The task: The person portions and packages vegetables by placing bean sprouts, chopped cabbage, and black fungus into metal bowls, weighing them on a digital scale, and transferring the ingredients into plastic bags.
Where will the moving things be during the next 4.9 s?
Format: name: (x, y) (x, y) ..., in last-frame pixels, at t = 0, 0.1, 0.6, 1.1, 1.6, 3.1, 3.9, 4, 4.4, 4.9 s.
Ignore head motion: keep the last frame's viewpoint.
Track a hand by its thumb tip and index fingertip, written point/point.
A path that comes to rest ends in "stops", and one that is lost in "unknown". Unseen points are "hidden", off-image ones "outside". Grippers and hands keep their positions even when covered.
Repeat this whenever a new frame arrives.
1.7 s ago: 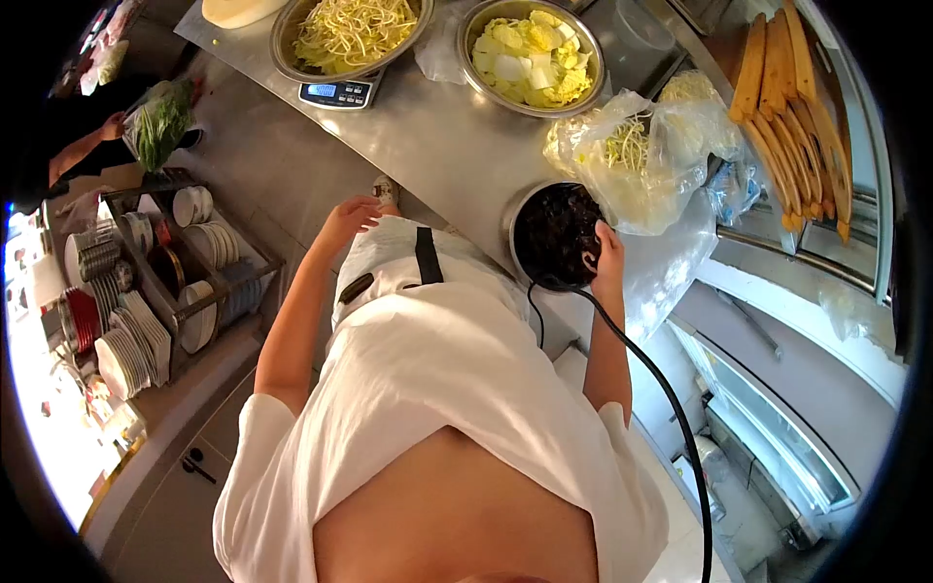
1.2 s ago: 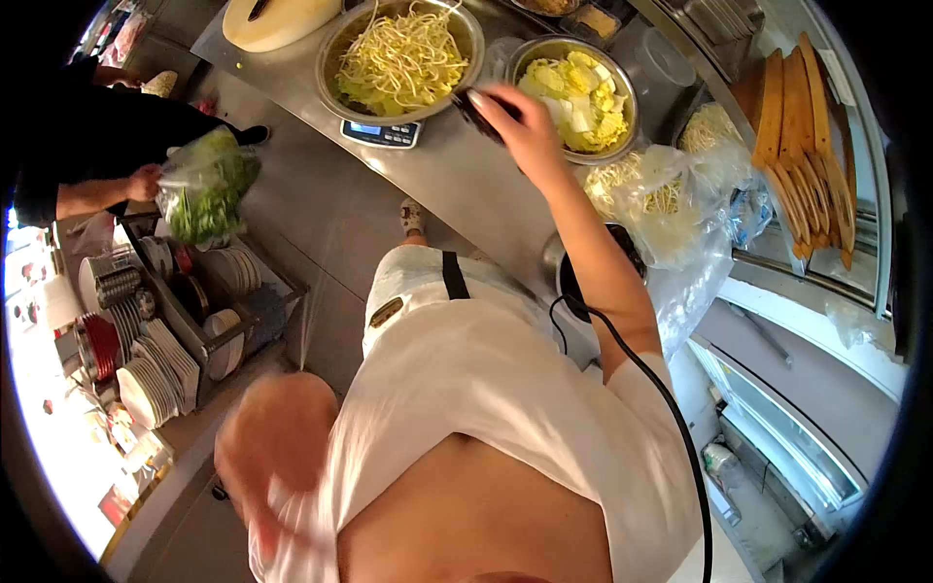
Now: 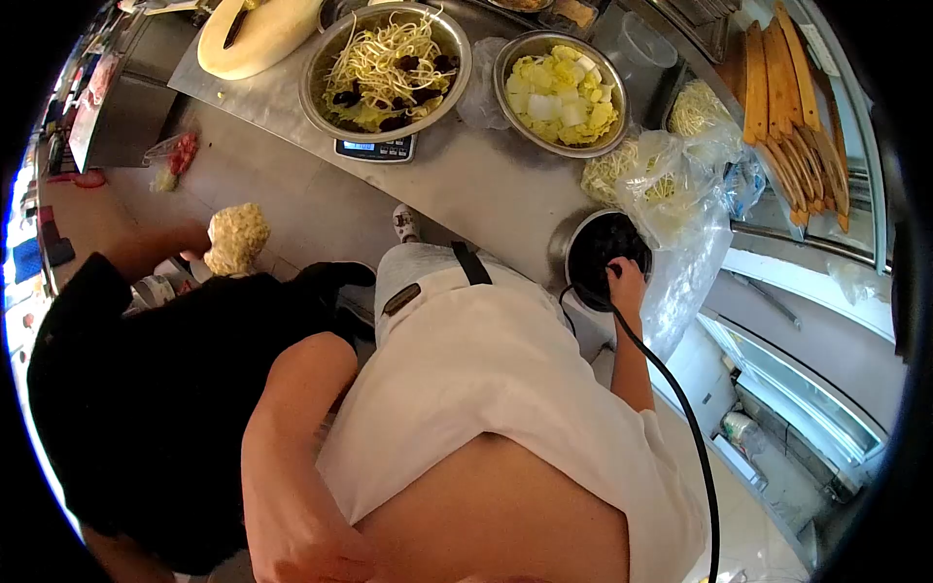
left hand: (229, 536)/(290, 533) (253, 551)/(314, 545) (265, 563)/(310, 565) (234, 482)/(293, 490) (284, 441)/(337, 429) (277, 331)/(329, 331) (330, 342)/(382, 344) (337, 343)/(387, 345) (328, 343)/(379, 343) (314, 325)/(363, 326)
right hand: (609, 268)/(614, 261) (612, 265)/(617, 260) (489, 141)/(493, 129) (593, 267)/(605, 259) (581, 271)/(590, 261) (635, 254)/(625, 254) (626, 256)/(623, 254) (629, 257)/(623, 250) (613, 262)/(615, 264) (539, 164)/(531, 154)

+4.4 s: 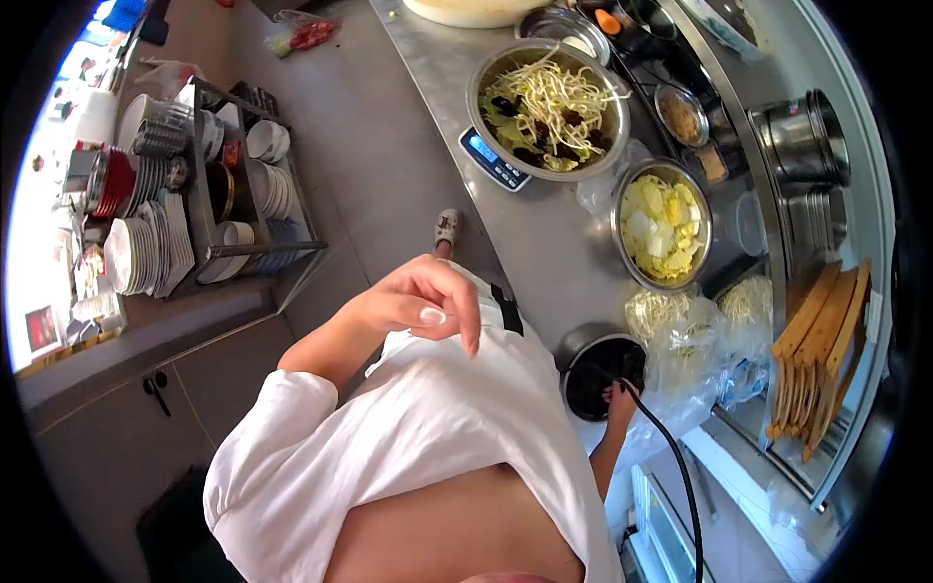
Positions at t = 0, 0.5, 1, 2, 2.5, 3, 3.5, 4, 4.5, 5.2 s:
clear plastic portion bag: (601, 189) (601, 189) (601, 189) (601, 189) (626, 154) (645, 27) outside (364, 25) outside (540, 11)
left hand: (430, 320)/(467, 346) (424, 295)/(460, 323) (392, 272)/(428, 298) (512, 291)/(520, 311) (487, 183)/(494, 200) (563, 118)/(594, 94) (379, 34)/(392, 22) (296, 44)/(308, 30) outside (481, 62)/(479, 46)
right hand: (612, 380)/(611, 382) (630, 277)/(627, 265) (610, 261)/(610, 263) (603, 339)/(606, 335) (606, 186)/(612, 192) (611, 130)/(641, 104) (506, 20)/outside (429, 12)/(438, 11) outside (601, 67)/(600, 63)

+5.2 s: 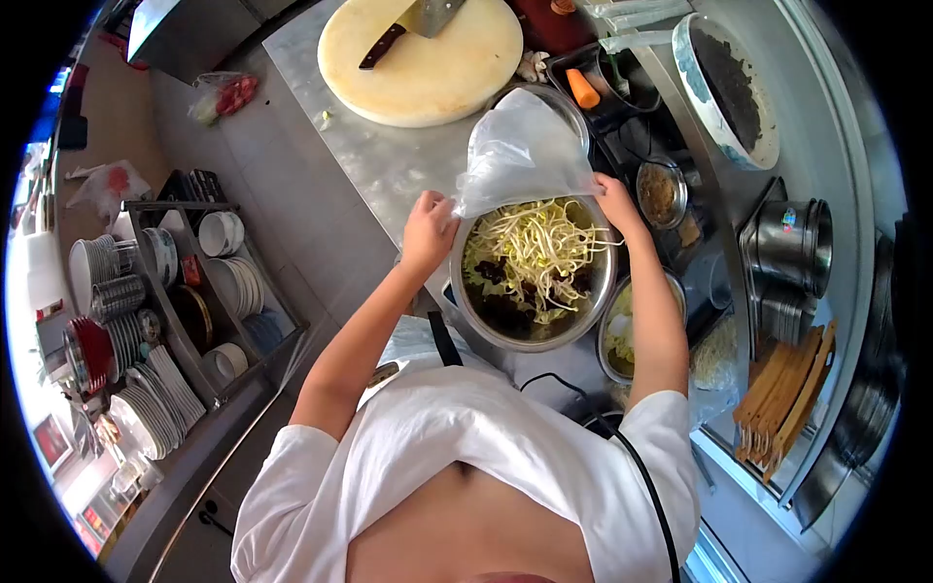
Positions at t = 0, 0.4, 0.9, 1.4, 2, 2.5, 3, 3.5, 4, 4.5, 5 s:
large steel mixing bowl: (534, 268) (532, 284) (516, 324) (523, 303) (478, 239) (460, 203) (465, 179) (453, 142) (456, 143) (482, 162) (518, 198)
clear plastic portion bag: (525, 154) (563, 198) (545, 284) (524, 272) (399, 195) (337, 150) (319, 138) (269, 130) (236, 126) (285, 144) (272, 140)
handful of black fungus: (513, 289) (513, 289) (513, 289) (506, 323) (468, 217) hidden hidden hidden hidden hidden hidden
left hand: (455, 223)/(450, 202) (459, 249)/(455, 231) (436, 296)/(437, 289) (422, 265)/(413, 275) (372, 244)/(374, 257) (367, 231)/(376, 246) (377, 226)/(382, 244) (401, 232)/(401, 250) (434, 240)/(437, 254) (440, 256)/(443, 269) (375, 229)/(392, 238)
right hand: (587, 188)/(584, 176) (610, 238)/(609, 224) (596, 312)/(600, 298) (625, 280)/(620, 247) (548, 160)/(559, 166) (508, 109)/(515, 113) (488, 77)/(495, 77) (403, 45)/(419, 41) (340, 59)/(349, 59) (417, 71)/(420, 69) (573, 108)/(570, 90)

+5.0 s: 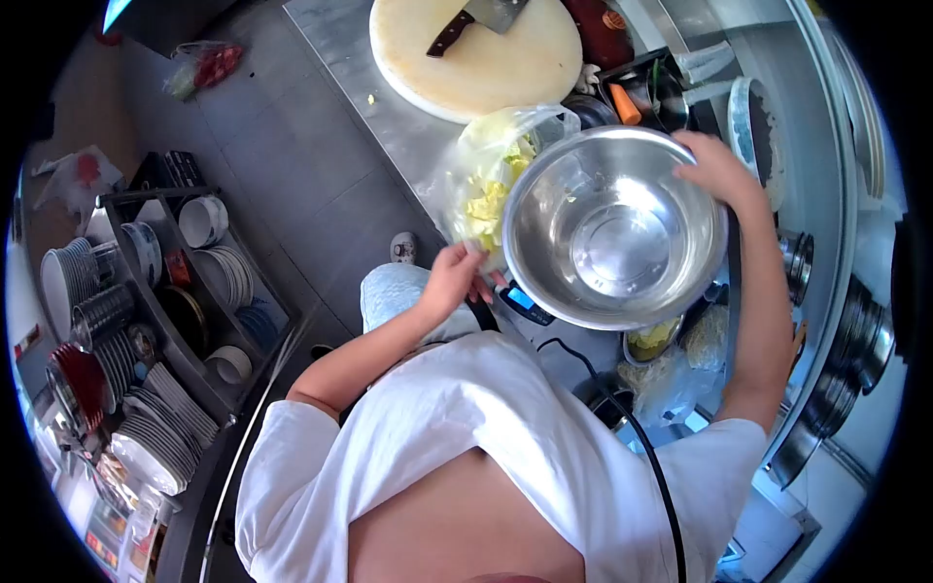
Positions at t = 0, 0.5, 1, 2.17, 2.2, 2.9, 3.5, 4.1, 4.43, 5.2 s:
large steel mixing bowl: (614, 229) (612, 269) (586, 269) stops
clear plastic portion bag: (487, 175) (493, 175) (483, 162) (463, 198) (463, 196) (449, 176) (473, 176) (541, 59) (530, 48) (510, 46)
left hand: (483, 249)/(495, 257) (453, 199)/(459, 199) (455, 189)/(448, 168) (497, 197)/(517, 146) (498, 193)/(517, 148) (425, 203)/(419, 196) (486, 181)/(479, 160) (545, 58)/(548, 50) (521, 102)/(545, 61) (484, 288)/(482, 259)
right hand: (680, 170)/(675, 150) (645, 301)/(648, 299) (630, 298)/(643, 295) (483, 189)/(486, 182) (484, 189)/(489, 181) (537, 134)/(521, 134) (485, 163)/(501, 135) (626, 26)/(632, 34) (561, 94)/(583, 86) (633, 302)/(660, 281)

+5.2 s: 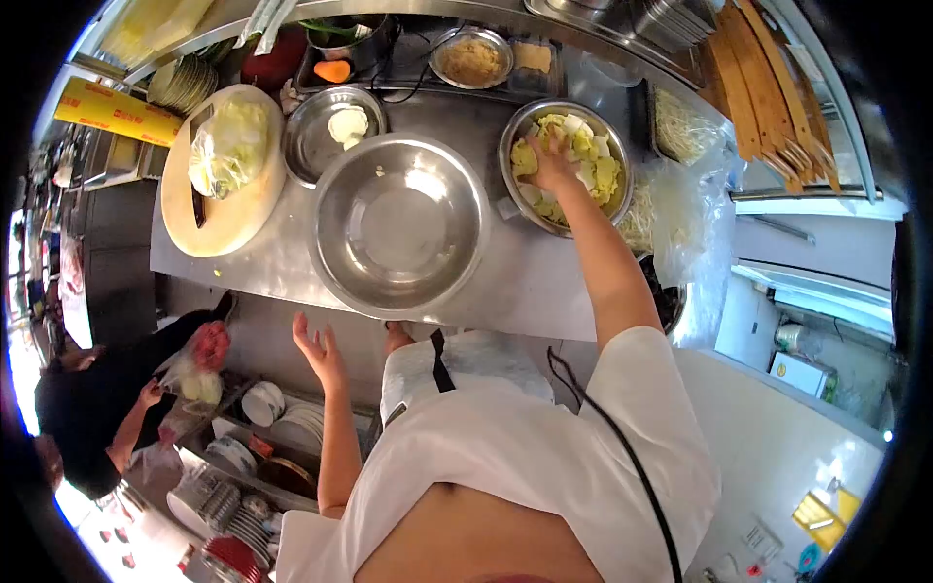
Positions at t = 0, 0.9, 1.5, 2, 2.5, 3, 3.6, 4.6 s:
handful of chopped cabbage: (554, 149) (576, 155) (580, 102) (406, 217) (400, 234) stops
handful of chopped cabbage: hidden hidden hidden hidden (558, 158) (561, 151) (535, 110) (392, 215)
left hand: (326, 328)/(300, 314) (339, 333)/(322, 323) (341, 331)/(330, 325) (349, 358)/(336, 352) (365, 383)/(359, 380) (393, 412)/(388, 410) (398, 413)/(395, 410) (407, 414)/(401, 412)
right hand: (526, 180)/(529, 132) (575, 159)/(579, 130) (576, 91)/(578, 69) (413, 219)/(390, 183) (561, 206)/(554, 169) (565, 182)/(557, 161) (538, 142)/(527, 109) (565, 184)/(562, 154)

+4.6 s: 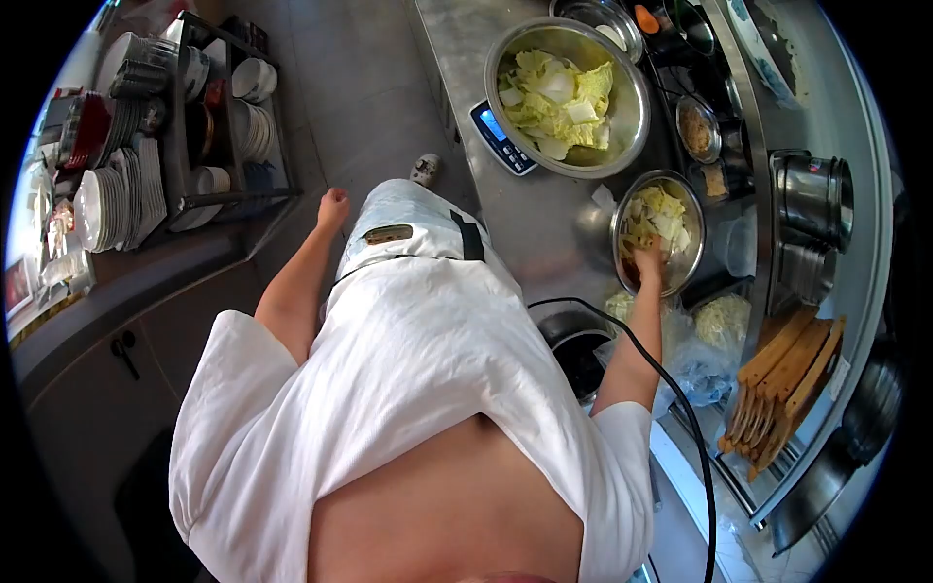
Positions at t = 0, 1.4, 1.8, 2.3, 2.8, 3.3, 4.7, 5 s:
plastic bag of bean sprouts: (663, 328) (663, 328) (663, 328) (673, 360) (668, 353) (680, 363) (721, 388) (714, 399)
left hand: (345, 197)/(343, 192) (340, 194)/(339, 190) (389, 169)/(391, 172) (535, 238)/(523, 234) (664, 339)/(677, 331) (665, 389)/(694, 379) (693, 351)/(741, 344) (694, 366)/(743, 358)
right hand: (633, 245)/(654, 232) (737, 292)/(734, 277) (722, 466)/(725, 453) (671, 354)/(674, 347) (645, 384)/(646, 393) (637, 328)/(659, 318) (677, 375)/(693, 370) (663, 387)/(685, 383)

